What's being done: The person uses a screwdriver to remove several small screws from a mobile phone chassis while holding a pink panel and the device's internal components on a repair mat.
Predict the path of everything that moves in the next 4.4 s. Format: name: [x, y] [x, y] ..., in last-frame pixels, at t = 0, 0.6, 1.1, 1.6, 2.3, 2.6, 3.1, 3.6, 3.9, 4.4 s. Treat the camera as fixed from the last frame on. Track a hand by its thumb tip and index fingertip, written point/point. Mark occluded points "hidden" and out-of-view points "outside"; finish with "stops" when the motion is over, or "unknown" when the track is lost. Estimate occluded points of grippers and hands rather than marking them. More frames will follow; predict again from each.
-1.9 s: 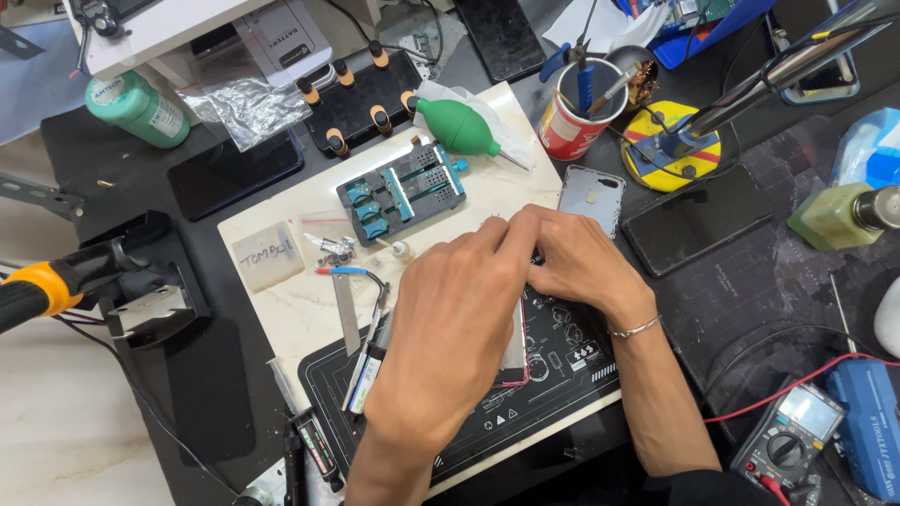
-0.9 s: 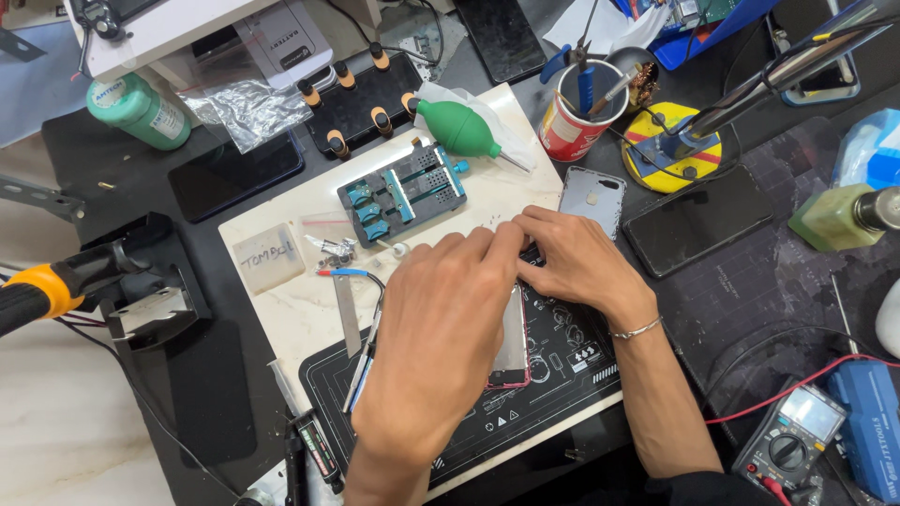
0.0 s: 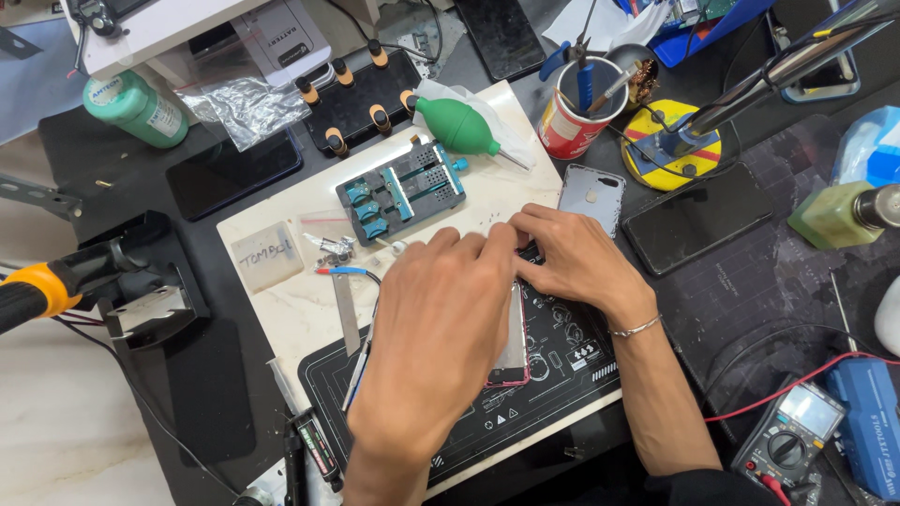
pink phone chassis: [513, 332] [505, 323] [504, 322] [495, 320] stops
left hand: [502, 286]/[499, 262] [482, 288]/[483, 259] [475, 295]/[482, 260] [483, 273]/[458, 270] [416, 258]/[428, 242] [422, 254]/[434, 242] [422, 253]/[436, 239] [416, 244]/[426, 237] [414, 243]/[423, 236] [416, 236]/[423, 232]
right hand: [514, 259]/[515, 234] [507, 259]/[513, 238] [503, 259]/[511, 240] [500, 260]/[512, 241] [503, 260]/[494, 226] [503, 261]/[494, 225] [502, 260]/[489, 232] [500, 261]/[492, 229] stops

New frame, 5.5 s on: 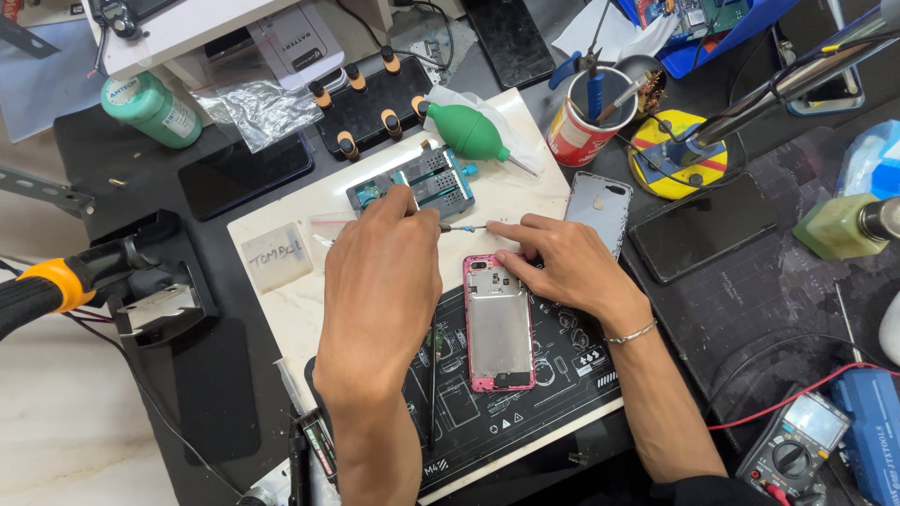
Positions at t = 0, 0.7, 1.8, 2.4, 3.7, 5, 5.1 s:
pink phone chassis: [499, 323] [499, 323] [499, 323] [507, 323] [515, 332] [519, 341] [521, 344]
left hand: [423, 237]/[427, 235] [423, 236]/[429, 231] [439, 242]/[432, 239] [505, 266]/[495, 265] [507, 284]/[523, 249] [511, 298]/[525, 266] [512, 297]/[525, 269]
right hand: [501, 258]/[489, 228] [498, 257]/[491, 225] [511, 246]/[506, 224] [524, 272]/[518, 248] [529, 270]/[529, 242] [532, 268]/[524, 248] [532, 268]/[524, 249]

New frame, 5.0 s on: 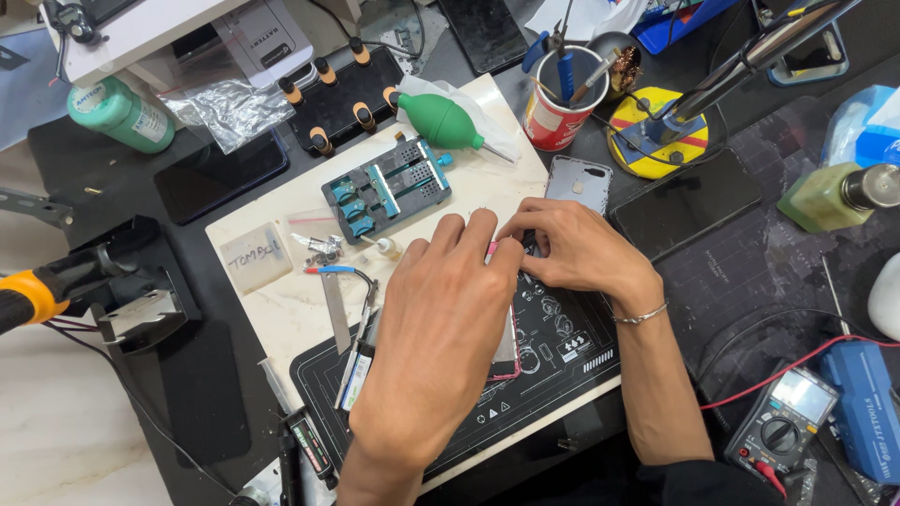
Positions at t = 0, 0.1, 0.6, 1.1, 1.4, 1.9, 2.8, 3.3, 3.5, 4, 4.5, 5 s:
pink phone chassis: [506, 335] [507, 337] [510, 348] [509, 347] [513, 362] [513, 365] [511, 367] [509, 358] [512, 367] [506, 349] [514, 372] [511, 366]
left hand: [488, 293]/[501, 260] [489, 292]/[501, 262] [497, 293]/[501, 266] [494, 286]/[497, 267] [500, 304]/[526, 249] [509, 289]/[533, 239] [499, 303]/[541, 238] [505, 277]/[536, 229] [515, 280]/[539, 231] [512, 263]/[523, 234] [520, 290]/[536, 242] [503, 292]/[526, 255]
right hand: [516, 261]/[507, 240] [516, 261]/[507, 241] [518, 258]/[509, 236] [517, 259]/[507, 238] [528, 260]/[519, 240] [516, 269]/[520, 238] [514, 269]/[520, 237] [528, 264]/[521, 231] [515, 269]/[519, 234] [532, 259]/[526, 236] [517, 273]/[513, 241] [522, 263]/[511, 239]

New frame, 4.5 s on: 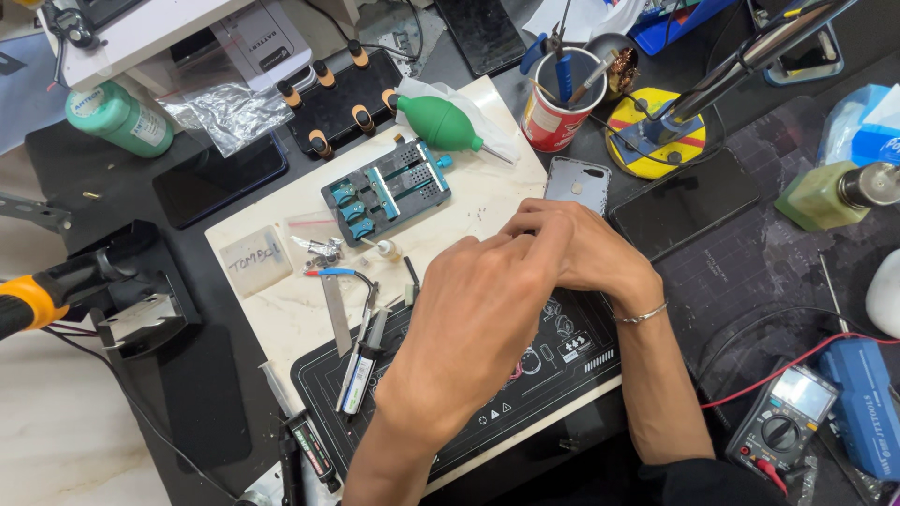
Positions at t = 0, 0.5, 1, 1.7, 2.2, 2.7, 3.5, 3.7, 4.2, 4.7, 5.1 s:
pink phone chassis: [515, 371] [512, 365] [511, 363] [510, 360] [511, 359] [510, 344] [507, 359] [501, 348] [504, 341] [505, 353] [506, 340]
left hand: [519, 290]/[536, 241] [503, 291]/[525, 254] [555, 270]/[527, 257] [509, 271]/[517, 248] [496, 291]/[522, 249] [479, 306]/[499, 268] [534, 262]/[517, 235] [522, 256]/[504, 239] [505, 276]/[506, 244] [516, 260]/[521, 238] [498, 277]/[510, 239]
right hand: [516, 272]/[512, 241] [521, 262]/[510, 239] [516, 275]/[512, 240] [522, 263]/[511, 239] [525, 258]/[517, 234] [518, 259]/[512, 235] [516, 274]/[513, 233] [527, 261]/[512, 229] [507, 273]/[513, 234] [529, 259]/[519, 234] [519, 257]/[517, 232]

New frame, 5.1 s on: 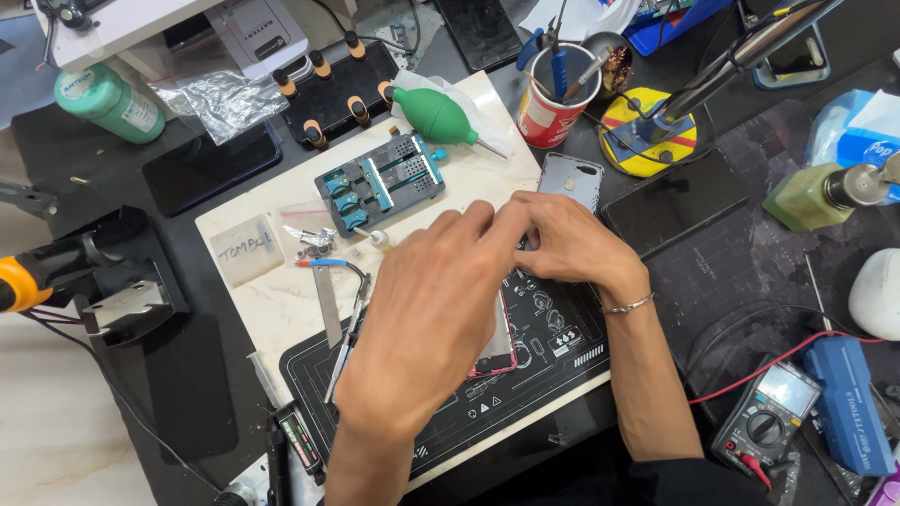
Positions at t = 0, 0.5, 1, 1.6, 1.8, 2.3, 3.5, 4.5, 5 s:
pink phone chassis: [498, 335] [489, 321] [489, 330] [489, 327] [493, 330] [494, 328] [485, 313] [479, 312] [475, 312]
small precision screwdriver with blue tape: hidden hidden hidden hidden hidden hidden [470, 274] [458, 252] [399, 217]
left hand: [490, 268]/[504, 230] [480, 260]/[485, 231] [505, 244]/[499, 229] [492, 242]/[487, 228] [476, 267]/[503, 234] [477, 261]/[496, 227] [479, 257]/[459, 253] [455, 246]/[433, 241] [384, 222]/[390, 215]
right hand: [512, 252]/[510, 227] [492, 263]/[500, 226] [503, 253]/[506, 224] [496, 264]/[505, 230] [496, 261]/[511, 229] [496, 261]/[509, 231] [501, 266]/[495, 239] [501, 266]/[494, 237] [498, 240]/[480, 213]

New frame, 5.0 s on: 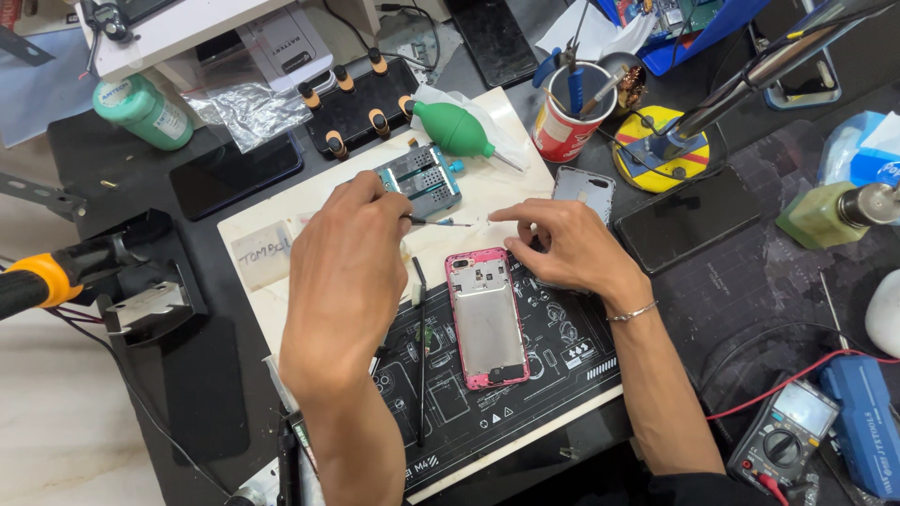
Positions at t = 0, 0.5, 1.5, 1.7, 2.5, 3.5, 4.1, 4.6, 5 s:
small precision screwdriver with blue tape: [418, 219] [428, 217] [408, 226] [391, 241] [385, 257] [376, 251] [389, 275] [397, 294] [407, 299]
left hand: [403, 224]/[409, 216] [413, 219]/[417, 213] [388, 219]/[385, 225] [374, 231]/[366, 243] [369, 243]/[359, 254] [363, 234]/[348, 255] [376, 263]/[361, 269] [389, 278]/[370, 282] [400, 286]/[384, 284]
right hand: [512, 246]/[495, 219] [507, 250]/[483, 222] [504, 243]/[488, 216] [509, 240]/[504, 224] [500, 247]/[505, 242] [511, 266]/[498, 243] [509, 345]/[485, 260] [502, 395]/[482, 288] [504, 383]/[478, 289]

